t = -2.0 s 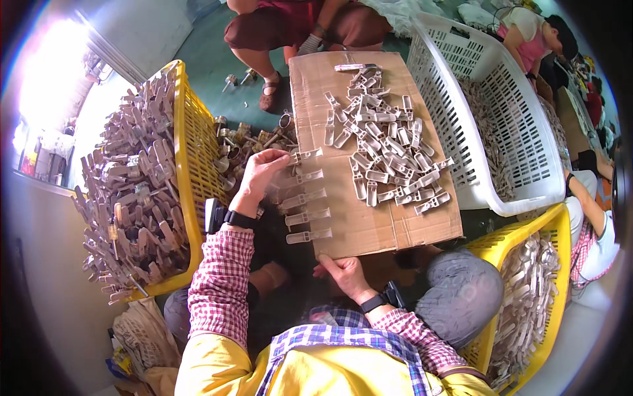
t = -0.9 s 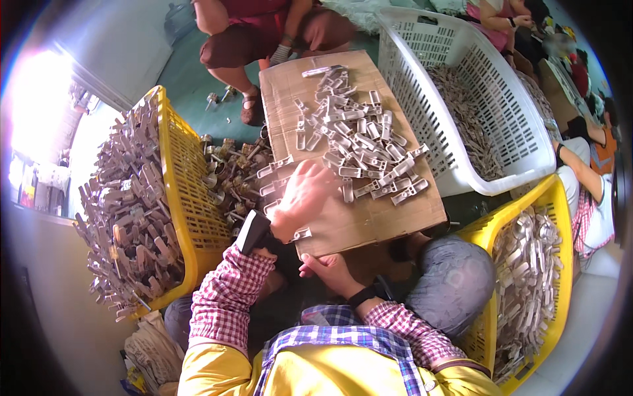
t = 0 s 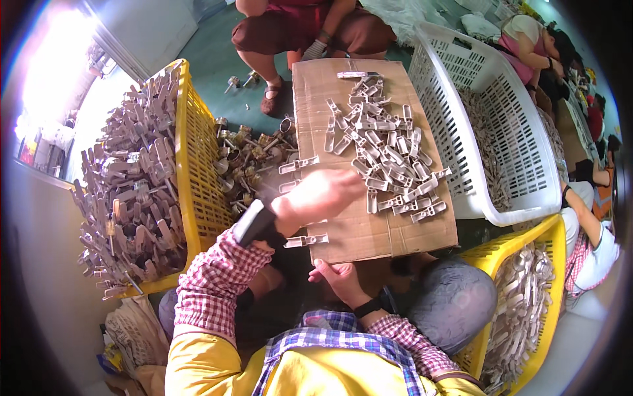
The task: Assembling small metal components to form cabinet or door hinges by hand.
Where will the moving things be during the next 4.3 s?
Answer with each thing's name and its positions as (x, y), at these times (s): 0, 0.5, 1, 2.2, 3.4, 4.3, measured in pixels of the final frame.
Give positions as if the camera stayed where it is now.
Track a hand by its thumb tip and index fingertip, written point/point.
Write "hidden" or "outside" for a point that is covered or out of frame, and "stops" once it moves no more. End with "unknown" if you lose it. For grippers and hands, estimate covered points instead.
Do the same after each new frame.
metal hinge arm: (335, 174) (300, 145) (303, 149) (297, 149) stops
left hand: (348, 206)/(360, 197) (285, 144)/(287, 141) (289, 148)/(290, 145) (387, 153)/(362, 127) (256, 185)/(251, 185) (304, 235)/(302, 231)

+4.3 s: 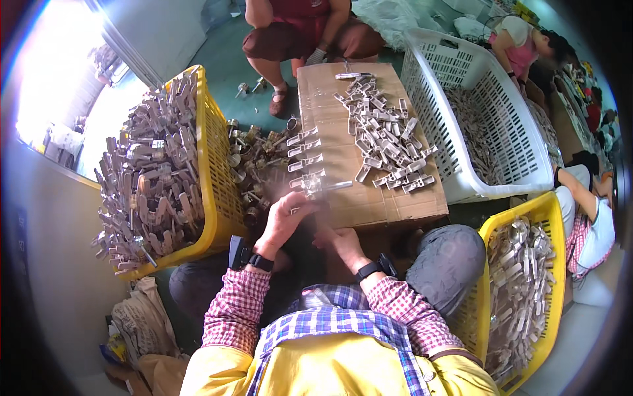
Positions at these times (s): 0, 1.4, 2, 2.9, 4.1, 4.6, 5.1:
round metal hub with shaft: (316, 187) (322, 193) (321, 189) (330, 167) (317, 148) (313, 143) (308, 139)
left hand: (309, 209)/(307, 205) (321, 218)/(314, 206) (328, 208)/(321, 204) (327, 197)/(327, 160) (313, 175)/(318, 138) (310, 167)/(320, 127) (307, 157)/(311, 126)
right hand: (323, 227)/(317, 234) (327, 212)/(320, 220) (328, 197)/(327, 174) (335, 182)/(320, 169) (313, 165)/(307, 152) (309, 154)/(306, 125) (339, 99)/(346, 86)

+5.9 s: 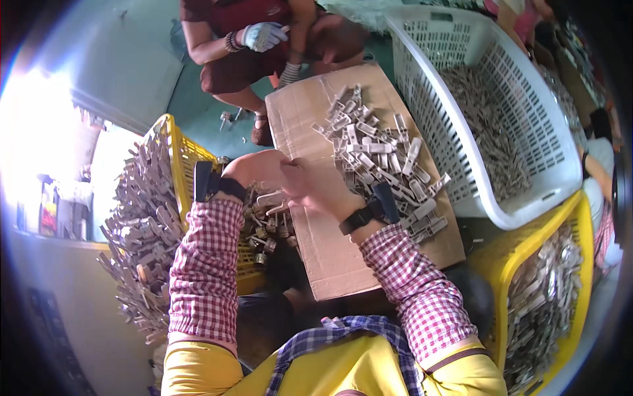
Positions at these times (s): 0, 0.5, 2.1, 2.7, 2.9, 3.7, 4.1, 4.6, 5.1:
round metal hub with shaft: (287, 178) (295, 162) (285, 114) (301, 191) (300, 185) (291, 150) (293, 138) (288, 142) (286, 137)
left hand: (286, 189)/(285, 172) (296, 191)/(293, 154) (289, 133)/(281, 108) (303, 215)/(290, 180) (296, 217)/(291, 178) (283, 154)/(281, 136) (290, 153)/(287, 138) (292, 160)/(278, 130) (286, 151)/(276, 132)
right hand: (289, 203)/(283, 166) (293, 179)/(288, 166) (287, 133)/(275, 105) (303, 207)/(297, 172) (303, 204)/(298, 180) (297, 165)/(293, 143) (294, 145)/(288, 124) (299, 153)/(283, 127) (294, 152)/(280, 123)

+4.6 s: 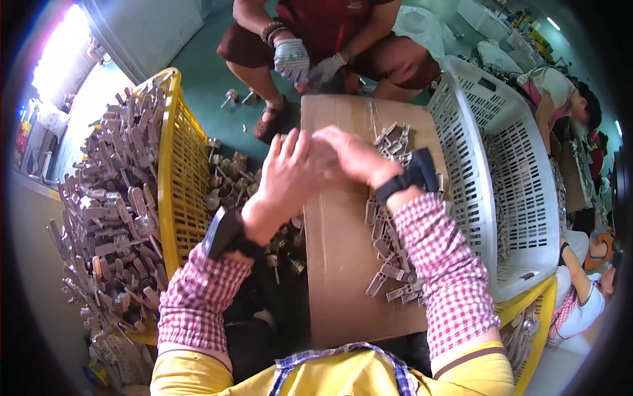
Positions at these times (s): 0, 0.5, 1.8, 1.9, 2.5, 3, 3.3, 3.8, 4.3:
round metal hub with shaft: (318, 158) (316, 151) (314, 163) (314, 163) (314, 163) (305, 181) (341, 283) outside outside
left hand: (316, 180)/(315, 141) (313, 167)/(305, 140) (343, 104)/(340, 109) (345, 107)/(341, 111) (322, 196)/(333, 186) (306, 214)/(318, 208) (319, 327)/(354, 322) outside outside/(400, 383)
right hand: (325, 174)/(317, 138) (319, 170)/(315, 132) (319, 187)/(330, 150) (319, 187)/(331, 149) (331, 170)/(332, 155) (311, 212)/(312, 174) (331, 321)/(326, 273) (470, 388)/outside outside

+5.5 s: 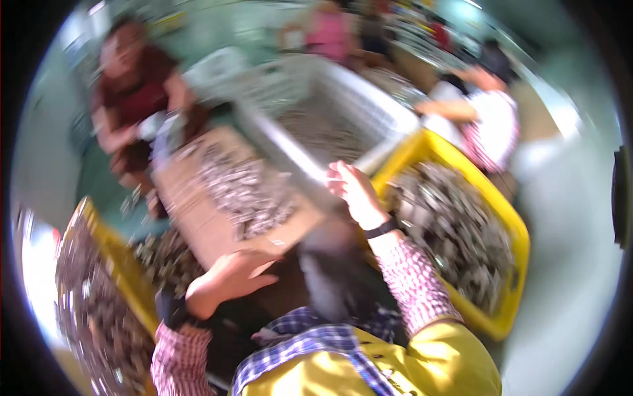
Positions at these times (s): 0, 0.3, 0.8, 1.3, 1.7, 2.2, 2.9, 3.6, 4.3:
strip of clear tape: hidden hidden (195, 154) (192, 177) (189, 184) (192, 204) (208, 248) (211, 256) (216, 255)
left hand: (273, 282)/(276, 258) (266, 282)/(261, 276) (259, 282)/(258, 280) (253, 285)/(253, 284) (253, 291)/(248, 281) (204, 251)/(202, 252) (227, 273)/(230, 273) (247, 289)/(255, 295) (250, 292)/(258, 296)
right hand: (341, 165)/(333, 168) (206, 166)/(214, 178) (195, 139)/(200, 155) (195, 170)/(198, 171) (195, 192)/(193, 196) (207, 221)/(206, 224) (240, 289)/(241, 282) (248, 288)/(250, 293) (244, 287)/(251, 293)

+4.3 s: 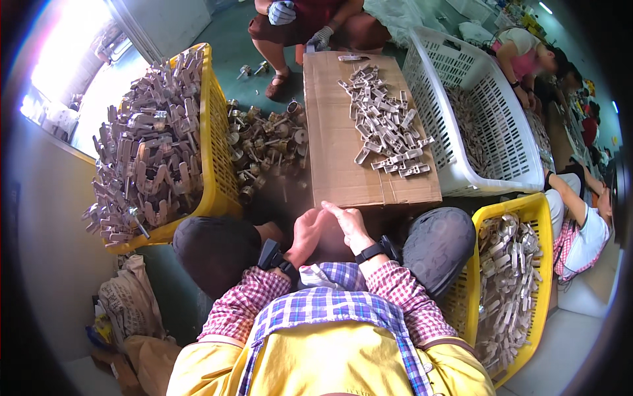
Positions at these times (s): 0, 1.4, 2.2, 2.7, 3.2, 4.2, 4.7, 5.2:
metal hinge arm: (363, 155) (320, 158) (311, 183) stops
metal hinge arm: hidden (359, 140) (359, 140) (359, 140) (359, 138) (311, 168) (312, 171) (314, 165)
left hand: (324, 211)/(326, 219) (302, 162)/(301, 158) (298, 185)/(298, 183) (300, 188)/(298, 186) (350, 144)/(354, 138) (296, 170)/(297, 167) (297, 175)/(297, 173) (370, 165)/(367, 160)
right hand: (325, 203)/(324, 212) (317, 209)/(312, 215) (321, 211)/(315, 217) (319, 211)/(314, 218) (316, 212)/(310, 221) (319, 213)/(314, 219) (319, 212)/(314, 218) (322, 221)/(323, 226)

